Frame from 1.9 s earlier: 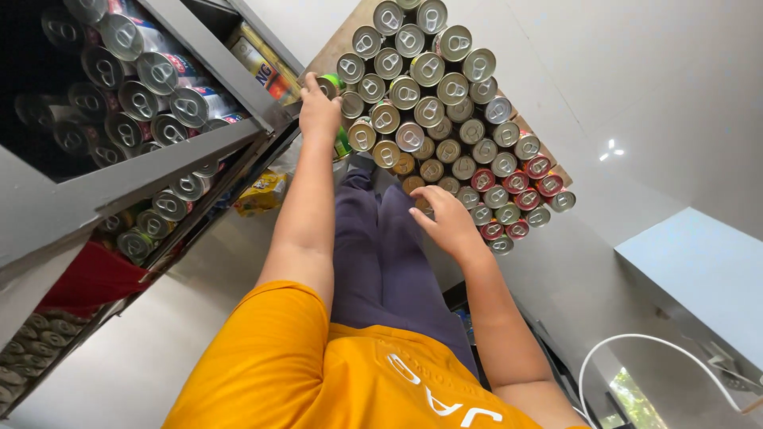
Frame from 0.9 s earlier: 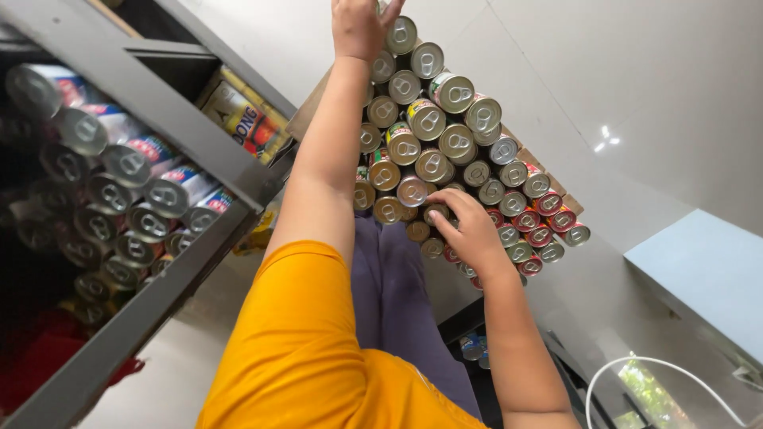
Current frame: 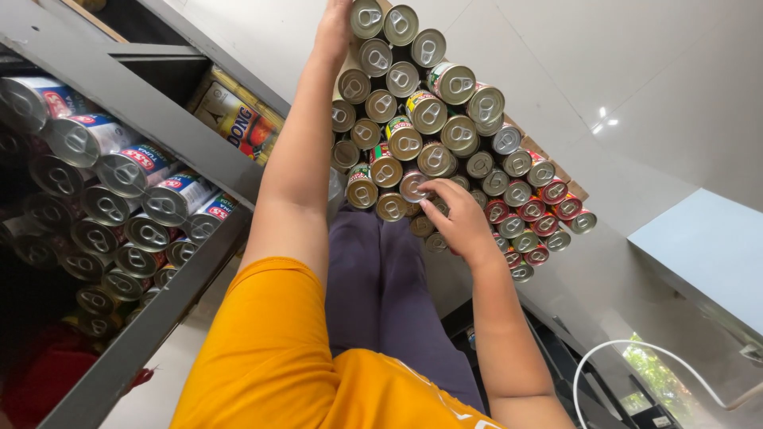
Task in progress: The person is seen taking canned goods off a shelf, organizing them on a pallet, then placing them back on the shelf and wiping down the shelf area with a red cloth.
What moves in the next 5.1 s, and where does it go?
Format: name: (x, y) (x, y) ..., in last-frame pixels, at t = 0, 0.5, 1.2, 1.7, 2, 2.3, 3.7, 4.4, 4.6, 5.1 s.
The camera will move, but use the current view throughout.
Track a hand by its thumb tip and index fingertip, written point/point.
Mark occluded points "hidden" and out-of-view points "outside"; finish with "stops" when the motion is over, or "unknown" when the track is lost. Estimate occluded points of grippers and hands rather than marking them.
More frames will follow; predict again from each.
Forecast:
red cloth: (57, 379) (57, 379) (57, 379) (57, 379) (57, 379) (61, 392) outside outside outside outside
left hand: outside (337, 179)/(325, 162) outside outside outside/(52, 414) (73, 419)/(70, 400) outside outside outside outside
right hand: (424, 206)/(421, 189) (424, 264)/(419, 250) outside outside outside outside unknown

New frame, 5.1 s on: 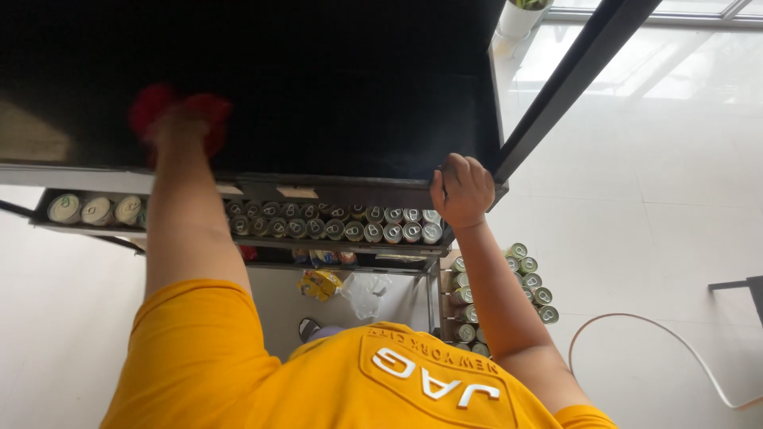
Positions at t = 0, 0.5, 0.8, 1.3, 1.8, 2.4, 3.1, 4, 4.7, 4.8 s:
red cloth: (179, 119) (439, 139) (279, 126) (395, 154) (438, 112) (248, 133) (46, 141) (176, 120) (28, 121) (30, 118)
left hand: (213, 135)/(193, 116) (421, 172)/(445, 156) (304, 155)/(303, 133) (392, 183)/(409, 183) (441, 128)/(451, 105) (290, 147)/(268, 138) (54, 152)/(54, 149) (201, 145)/(211, 122) (93, 101)/(54, 101) (100, 99)/(57, 103)
right hand: (435, 175)/(442, 175) (443, 181)/(436, 159) (445, 182)/(433, 163) (435, 183)/(431, 157) (435, 181)/(439, 150) (434, 180)/(430, 157) (225, 188)/(226, 171) (187, 184)/(218, 181) (200, 175)/(227, 185) (205, 171)/(236, 187)

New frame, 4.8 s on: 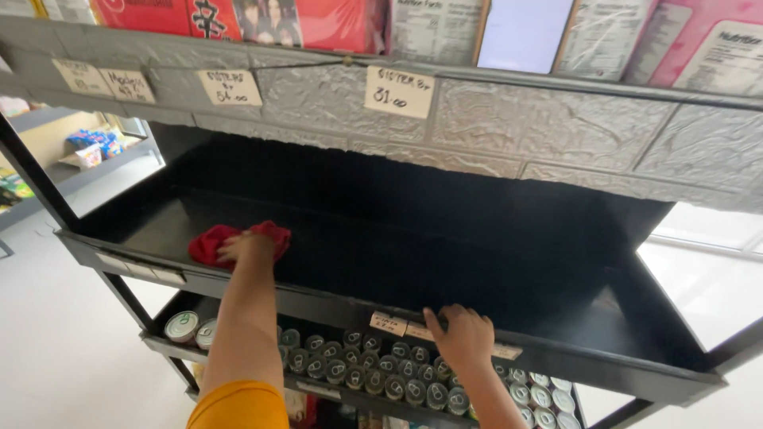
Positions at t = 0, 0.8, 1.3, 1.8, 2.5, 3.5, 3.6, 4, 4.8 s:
red cloth: (241, 244) (195, 246) (345, 268) (185, 233) (216, 213) (270, 243) (307, 274) outside outside
left hand: (299, 238)/(260, 236) (229, 268)/(224, 244) (297, 283)/(298, 285) (201, 238)/(210, 240) (219, 216)/(236, 204) (262, 255)/(277, 245) (293, 277)/(307, 268) outside/(459, 414) outside
right hand: (429, 314)/(448, 334) (345, 292)/(358, 278) (270, 269)/(287, 253) (254, 290)/(284, 269) (207, 279)/(240, 271) (305, 298)/(334, 267) (344, 321)/(375, 290) outside/(493, 418) outside

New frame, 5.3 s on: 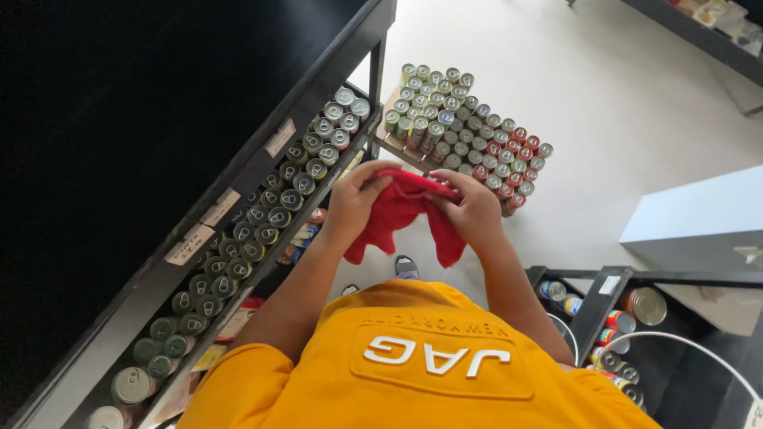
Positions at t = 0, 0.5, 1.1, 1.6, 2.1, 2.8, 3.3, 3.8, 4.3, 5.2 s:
red cloth: (405, 209) (434, 187) (469, 230) (445, 234) (436, 250) (411, 249) (395, 232) (361, 253) (390, 272) (365, 245)
left hand: (392, 182)/(399, 169) (364, 203)/(364, 182) (354, 218)/(350, 209) (446, 254)/(449, 228) (438, 243)/(445, 238) (419, 235)/(418, 222) (372, 205)/(366, 194) (419, 255)/(429, 247) (405, 254)/(415, 247) (342, 217)/(337, 209)
right hand: (433, 202)/(432, 176) (516, 176)/(525, 177) (594, 209)/(604, 212) (446, 233)/(451, 230) (446, 240)/(443, 234) (420, 259)/(427, 243) (440, 242)/(449, 223) (387, 257)/(403, 241) (381, 281)/(389, 258) (412, 266)/(419, 264)

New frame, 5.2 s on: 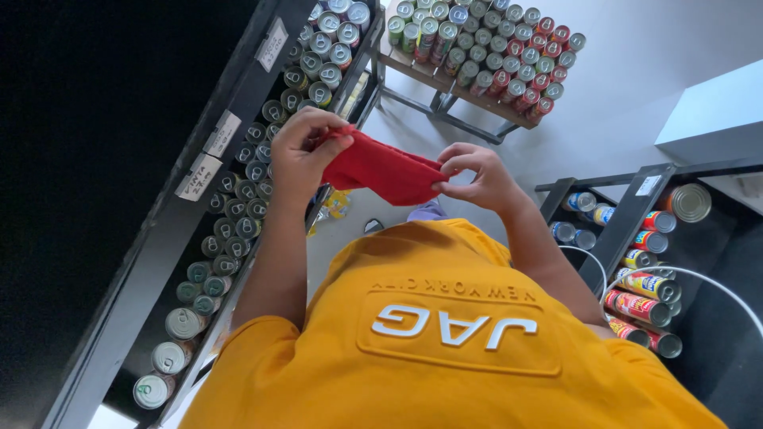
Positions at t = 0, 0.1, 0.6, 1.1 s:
red cloth: (381, 167) (379, 167) (369, 164) (397, 152)
left hand: (352, 136)/(346, 127) (346, 135)/(338, 127) (325, 131)/(316, 117) (330, 136)/(326, 117)
right hand: (436, 186)/(443, 183) (436, 188)/(441, 184) (440, 182)/(448, 180) (476, 165)/(476, 138)

